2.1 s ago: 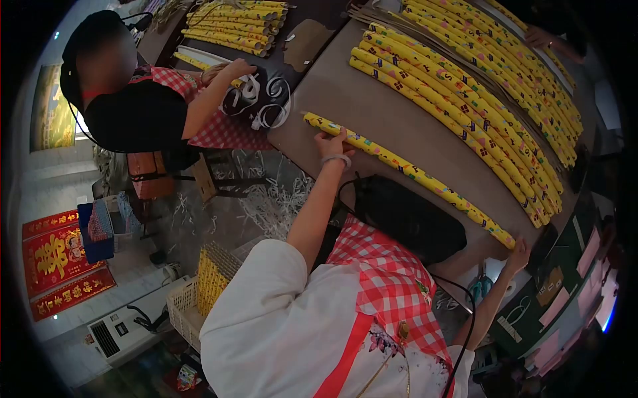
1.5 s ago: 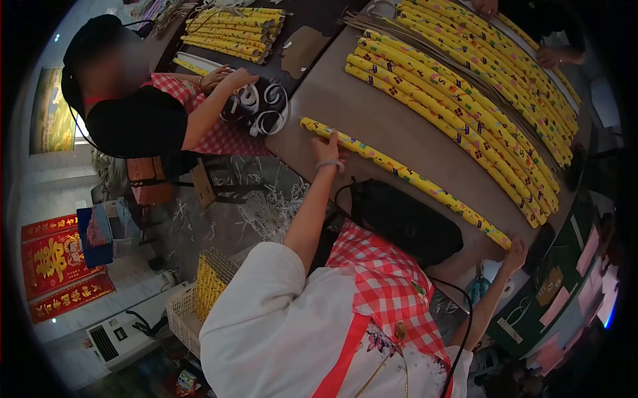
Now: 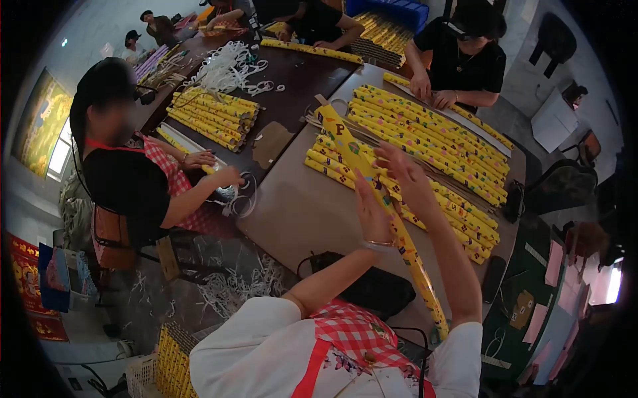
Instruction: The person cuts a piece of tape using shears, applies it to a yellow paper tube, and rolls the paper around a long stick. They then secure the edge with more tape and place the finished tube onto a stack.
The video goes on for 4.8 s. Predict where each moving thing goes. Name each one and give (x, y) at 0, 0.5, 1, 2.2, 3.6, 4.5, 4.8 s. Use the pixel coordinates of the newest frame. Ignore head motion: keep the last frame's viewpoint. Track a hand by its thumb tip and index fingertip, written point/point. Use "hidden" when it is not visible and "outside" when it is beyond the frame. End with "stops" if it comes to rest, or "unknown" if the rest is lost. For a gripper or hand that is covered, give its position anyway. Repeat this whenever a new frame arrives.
left hand: (357, 182)/(365, 170) (356, 189)/(363, 174) (353, 190)/(359, 174) (353, 187)/(359, 173) (345, 176)/(362, 169) (346, 176)/(352, 162) (351, 178)/(353, 161)
right hand: (394, 155)/(380, 146) (364, 164)/(353, 162) (362, 179)/(359, 158) (368, 183)/(361, 157) (378, 222)/(384, 182) (393, 232)/(394, 196) (393, 233)/(395, 194)

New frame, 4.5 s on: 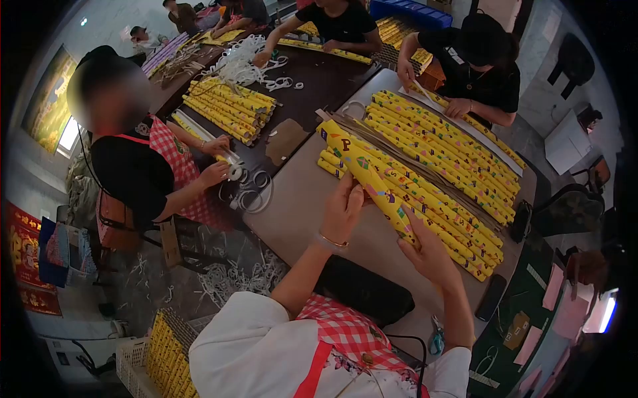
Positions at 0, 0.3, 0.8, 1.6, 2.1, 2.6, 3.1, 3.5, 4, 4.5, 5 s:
yellow patterned paper tube: (407, 227) (406, 227) (406, 227) (406, 225) (404, 228) (404, 226) (400, 232) (396, 235) (397, 238) (396, 244) (398, 248)
left hand: (360, 184)/(366, 170) (364, 187)/(367, 170) (361, 187)/(369, 171) (355, 183)/(369, 174) (362, 186)/(364, 170) (367, 197)/(373, 176) (345, 182)/(352, 181) (339, 184)/(342, 185) (323, 179)/(329, 179) (305, 182)/(316, 181) (310, 189)/(320, 186)
right hand: (400, 244)/(405, 208) (401, 245)/(406, 206) (401, 243)/(406, 206) (403, 242)/(405, 205) (399, 240)/(400, 205) (398, 239)/(398, 203) (369, 220)/(383, 190) (380, 250)/(396, 225) (436, 288)/(454, 273) (426, 270)/(434, 257) (454, 296)/(465, 285)

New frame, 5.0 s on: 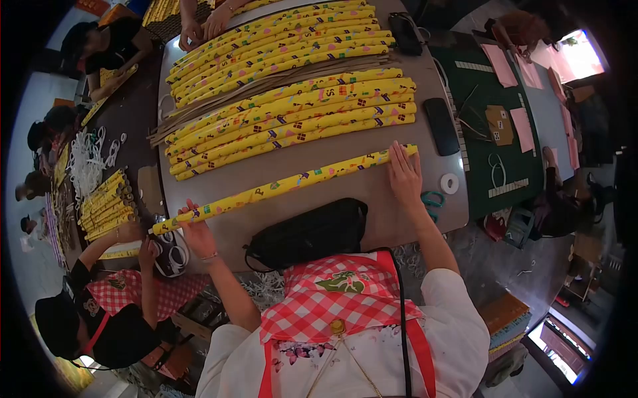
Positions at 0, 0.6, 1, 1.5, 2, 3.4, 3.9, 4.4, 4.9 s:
yellow patterned paper tube: (284, 185) (291, 184) (290, 185) (292, 184) (291, 184) (303, 180) (308, 176) (302, 178) (288, 183)
left hand: (178, 222)/(182, 209) (192, 217)/(197, 209) (201, 215)/(204, 211) (202, 214)/(203, 211) (201, 214)/(204, 212) (203, 213)/(207, 208) (200, 212)/(205, 208) (199, 212)/(205, 209) (195, 214)/(203, 210)
right hand: (393, 164)/(394, 146) (409, 153)/(417, 148) (413, 152)/(419, 140) (418, 152)/(418, 143) (411, 149)/(415, 143) (395, 154)/(422, 134) (406, 147)/(422, 138) (408, 148)/(415, 137) (415, 152)/(419, 136)

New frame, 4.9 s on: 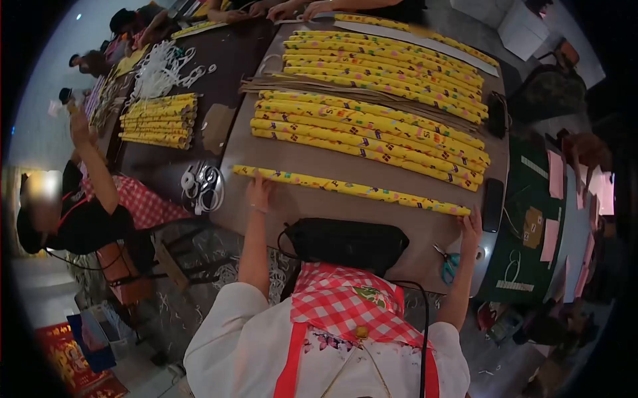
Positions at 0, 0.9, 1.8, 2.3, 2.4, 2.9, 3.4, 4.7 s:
yellow patterned paper tube: (354, 189) (371, 138) (367, 137) hidden hidden hidden hidden hidden
yellow patterned paper tube: hidden hidden (369, 148) (373, 137) (373, 138) (373, 153) (364, 176) (351, 197)
teal-handled shears: (448, 263) (448, 263) (448, 263) (448, 263) (448, 263) (448, 263) (448, 263) (411, 88)
left hand: (254, 171)/(262, 172) (275, 116)/(277, 121) (286, 127)/(282, 136) (284, 123)/(295, 125) (282, 122)/(292, 123) (287, 128)/(297, 127) (264, 157)/(276, 149) (273, 184)/(280, 180)
right hand: (467, 216)/(474, 205) (488, 171)/(495, 165) (487, 172)/(496, 167) (501, 185)/(511, 175) (505, 192)/(516, 181) (515, 229)/(520, 222) (495, 240)/(510, 231) (412, 87)/(407, 82)

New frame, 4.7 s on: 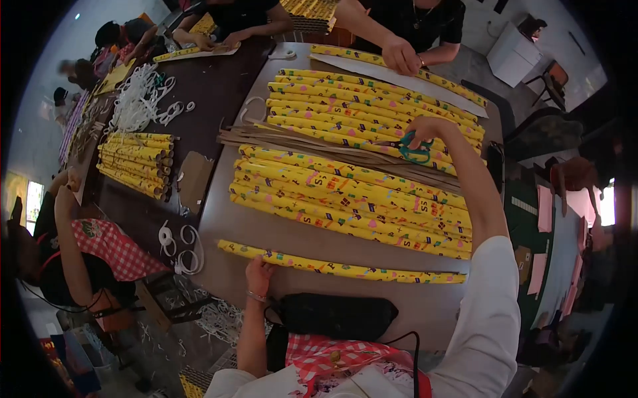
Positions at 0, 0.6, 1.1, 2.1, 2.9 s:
teal-handled shears: (409, 147) (407, 145) (393, 126) (393, 126) hidden
left hand: (256, 256)/(264, 250) (257, 255)/(264, 250) (257, 254)/(266, 250) (274, 260)/(283, 260) (266, 257)/(267, 248)
right hand: (412, 151)/(406, 142) (415, 139)/(405, 131) (322, 282)/(316, 269) (307, 271)/(301, 260) (273, 260)/(274, 257)

